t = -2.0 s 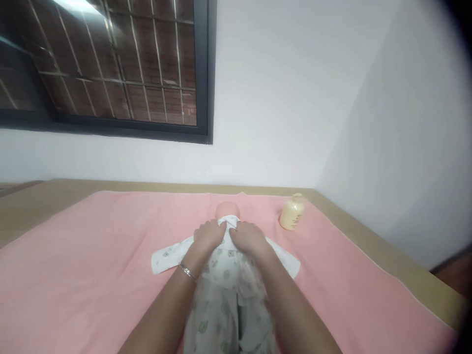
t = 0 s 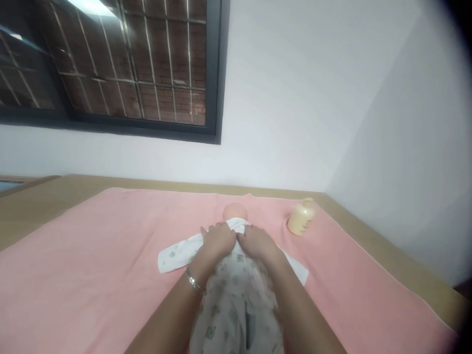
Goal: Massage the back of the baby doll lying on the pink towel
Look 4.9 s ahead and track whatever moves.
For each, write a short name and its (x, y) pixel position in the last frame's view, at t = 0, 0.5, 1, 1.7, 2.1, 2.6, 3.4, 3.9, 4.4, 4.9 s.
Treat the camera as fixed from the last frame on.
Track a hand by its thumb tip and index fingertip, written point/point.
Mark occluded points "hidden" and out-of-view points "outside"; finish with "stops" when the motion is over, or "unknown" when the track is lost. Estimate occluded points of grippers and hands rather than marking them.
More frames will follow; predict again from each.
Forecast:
right hand: (239, 232)/(242, 234) (243, 226)/(242, 233) (240, 231)/(241, 231) (241, 223)/(245, 228) stops

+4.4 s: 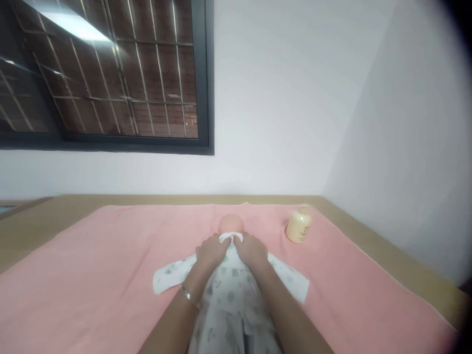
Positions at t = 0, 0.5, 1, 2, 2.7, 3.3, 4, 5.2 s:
right hand: (237, 236)/(243, 241) (237, 235)/(242, 240) (236, 235)/(242, 240) (236, 235)/(242, 240) (236, 237)/(241, 245) (240, 238)/(243, 248) (234, 242)/(237, 250) (232, 249)/(237, 254)

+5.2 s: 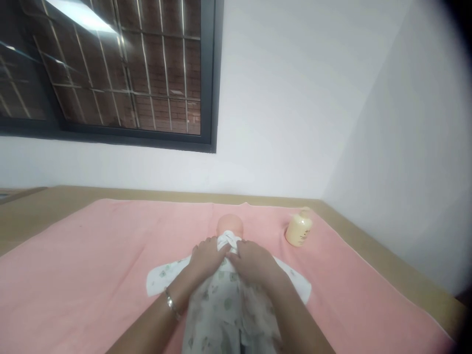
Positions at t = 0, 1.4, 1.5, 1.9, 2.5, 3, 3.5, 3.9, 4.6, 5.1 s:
left hand: (228, 245)/(222, 249) (227, 240)/(221, 249) (227, 240)/(221, 249) (227, 240)/(221, 250) (227, 240)/(221, 250) (230, 246)/(223, 250) (230, 247)/(223, 247) (231, 247)/(224, 249) (233, 258)/(224, 243) (232, 252)/(224, 246)
right hand: (231, 249)/(236, 255) (239, 235)/(242, 249) (239, 235)/(242, 248) (239, 235)/(243, 249) (239, 235)/(242, 248) (239, 236)/(241, 248) (237, 237)/(239, 250) (234, 236)/(237, 252) (239, 238)/(239, 250) (237, 239)/(238, 252)

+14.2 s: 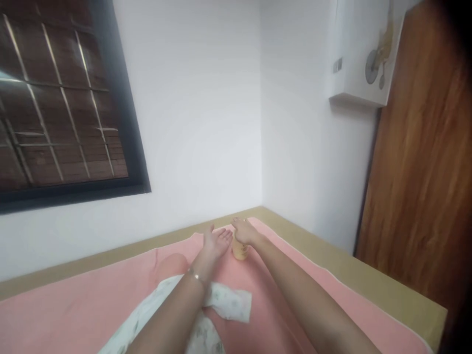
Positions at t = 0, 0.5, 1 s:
right hand: (238, 231)/(231, 224) (100, 344)/(98, 293) outside

